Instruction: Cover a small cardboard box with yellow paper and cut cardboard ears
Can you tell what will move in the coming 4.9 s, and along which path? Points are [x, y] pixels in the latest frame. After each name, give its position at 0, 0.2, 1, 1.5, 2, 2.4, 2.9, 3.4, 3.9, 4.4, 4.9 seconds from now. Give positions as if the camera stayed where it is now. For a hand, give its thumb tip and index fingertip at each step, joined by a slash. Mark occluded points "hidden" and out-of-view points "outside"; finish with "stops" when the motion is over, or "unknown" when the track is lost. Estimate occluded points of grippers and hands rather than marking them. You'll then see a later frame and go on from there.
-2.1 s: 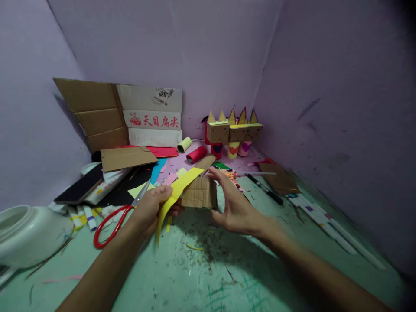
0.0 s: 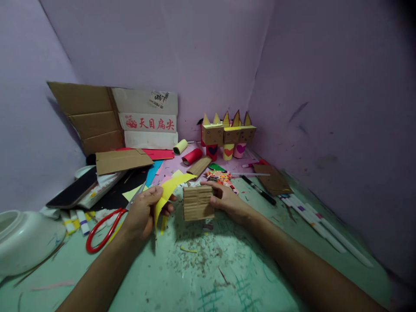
small brown cardboard box: [198, 203] [197, 202] [197, 212] [197, 212] [197, 212] [197, 212] [193, 202] [191, 203] [189, 232] stops
yellow paper strip: [166, 191] [163, 189] [185, 202] [185, 195] [188, 204] [185, 204] [187, 215] [183, 216] [176, 210] [175, 221] [173, 227]
left hand: [165, 190]/[169, 194] [162, 189]/[165, 193] [182, 197]/[174, 205] [171, 188]/[165, 194] [177, 200]/[166, 206] [180, 203]/[172, 207] [182, 216]/[180, 197] [175, 211]/[169, 213] [175, 203]/[166, 208] [175, 215]/[164, 215] [176, 224]/[163, 223]
right hand: [208, 200]/[199, 185] [205, 218]/[199, 180] [215, 194]/[211, 185] [210, 193]/[216, 192] [212, 194]/[221, 203] [211, 199]/[218, 205] [202, 222]/[197, 187] [198, 228]/[197, 192] [204, 218]/[202, 195] [202, 216]/[207, 208] [202, 220]/[208, 212]

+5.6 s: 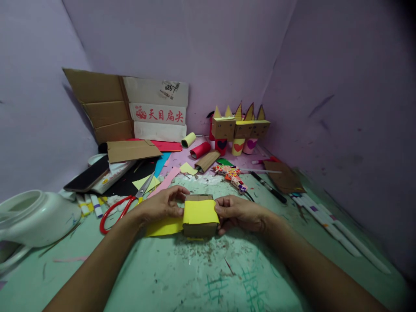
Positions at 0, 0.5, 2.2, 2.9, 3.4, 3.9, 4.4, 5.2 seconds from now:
small brown cardboard box: [200, 218] [210, 203] [211, 200] [199, 196] [201, 198] [204, 193] [207, 195] [204, 185]
yellow paper strip: [185, 216] [190, 220] [194, 201] [180, 208] [180, 212] [174, 212] [170, 211] [189, 228]
left hand: [187, 215]/[189, 199] [195, 199]/[201, 204] [198, 196]/[203, 198] [186, 182]/[190, 183] [189, 190]/[191, 187] [184, 187]/[187, 186] [177, 179]/[180, 178] [197, 192]/[200, 178]
right hand: [214, 208]/[213, 214] [215, 184]/[224, 203] [213, 192]/[223, 203] [209, 201]/[208, 185] [206, 211]/[205, 182] [221, 211]/[207, 180] [217, 204]/[214, 174] [212, 207]/[226, 162]

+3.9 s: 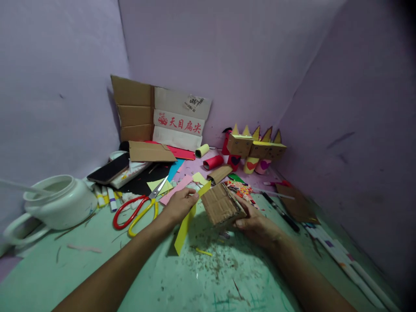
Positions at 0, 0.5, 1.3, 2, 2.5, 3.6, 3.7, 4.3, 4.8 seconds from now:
small brown cardboard box: [221, 205] [224, 208] [222, 198] [214, 190] [222, 197] [224, 206] [224, 206] [219, 201] [213, 203]
yellow paper strip: [187, 218] [186, 217] [205, 237] stops
left hand: [200, 195]/[200, 195] [196, 186]/[196, 186] [217, 203]/[218, 189] [198, 186]/[211, 185] [210, 198]/[218, 193] [222, 212]/[209, 189] [223, 214]/[211, 190] [221, 205]/[217, 192] [214, 211]/[204, 182]
right hand: [237, 227]/[224, 193] [234, 218]/[231, 189] [227, 220]/[248, 179] [225, 223]/[243, 180] [228, 218]/[235, 182] [234, 212]/[229, 186] [234, 211]/[230, 185] [228, 223]/[237, 202] [228, 228]/[250, 191]

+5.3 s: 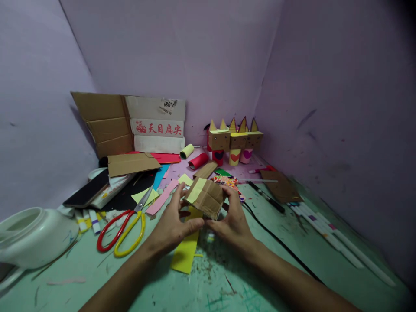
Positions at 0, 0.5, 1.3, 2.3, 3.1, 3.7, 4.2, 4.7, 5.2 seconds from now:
small brown cardboard box: [205, 197] [195, 204] [198, 199] [198, 205] [201, 200] [198, 200] [205, 203] [213, 207] [214, 206]
left hand: [203, 217]/[184, 182] [192, 216]/[187, 187] [191, 218]/[183, 179] [194, 222]/[196, 190] [184, 218]/[200, 208] [189, 220]/[187, 187] [201, 216]/[193, 196] [205, 212]/[201, 198] [196, 219]/[186, 214]
right hand: [202, 219]/[217, 188] [208, 211]/[210, 203] [209, 211]/[212, 201] [206, 230]/[209, 190] [207, 225]/[213, 179] [218, 220]/[211, 179] [204, 223]/[209, 187] [216, 192]/[208, 194] [219, 227]/[213, 182]

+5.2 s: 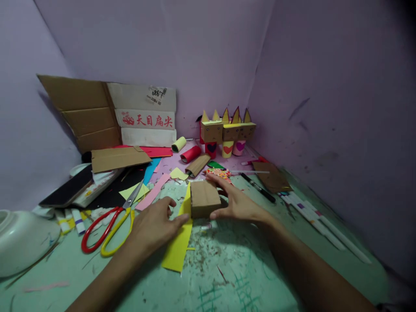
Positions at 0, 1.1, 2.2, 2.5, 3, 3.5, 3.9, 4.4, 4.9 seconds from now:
small brown cardboard box: [205, 199] [203, 202] [214, 207] stops
yellow paper strip: [182, 231] [164, 196] [182, 204] [195, 208] [199, 200] [200, 211] [200, 211] [198, 210] [196, 204]
left hand: [187, 213]/[177, 208] [163, 194]/[159, 194] [184, 198]/[178, 197] [192, 200]/[186, 199] [195, 195]/[182, 199] [201, 207]/[190, 210] [201, 208]/[190, 211] [199, 204]/[191, 193] [197, 199]/[201, 198]
right hand: [211, 220]/[205, 175] [210, 222]/[202, 178] [232, 165]/[218, 176] [222, 181]/[219, 174] [221, 184]/[221, 178] [222, 196]/[220, 181] [221, 199]/[218, 187] [220, 199]/[215, 192] [219, 188]/[214, 189]

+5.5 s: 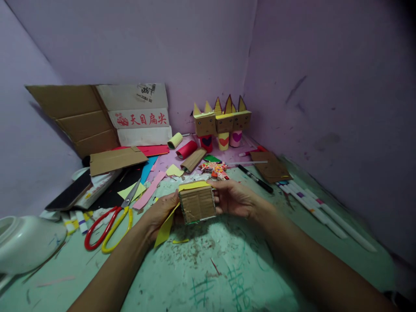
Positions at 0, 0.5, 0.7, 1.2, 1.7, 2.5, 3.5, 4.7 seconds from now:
small brown cardboard box: [197, 203] [201, 197] [200, 198] [191, 198] [192, 192] [194, 189] [190, 193] [184, 205]
yellow paper strip: [177, 204] [180, 212] [178, 216] [188, 217] [182, 204] [187, 196] [181, 198] [176, 204]
left hand: [184, 190]/[194, 192] [189, 197]/[193, 201] [188, 193]/[194, 195] [181, 205]/[186, 192] [177, 201]/[174, 206] [187, 190]/[181, 194] [186, 190]/[178, 197] [185, 190]/[179, 197]
right hand: [205, 183]/[208, 188] [209, 179]/[205, 184] [208, 181]/[207, 185] [209, 207]/[206, 184] [205, 187]/[208, 177] [204, 186]/[211, 176] [201, 189]/[209, 179] [204, 198]/[182, 195]

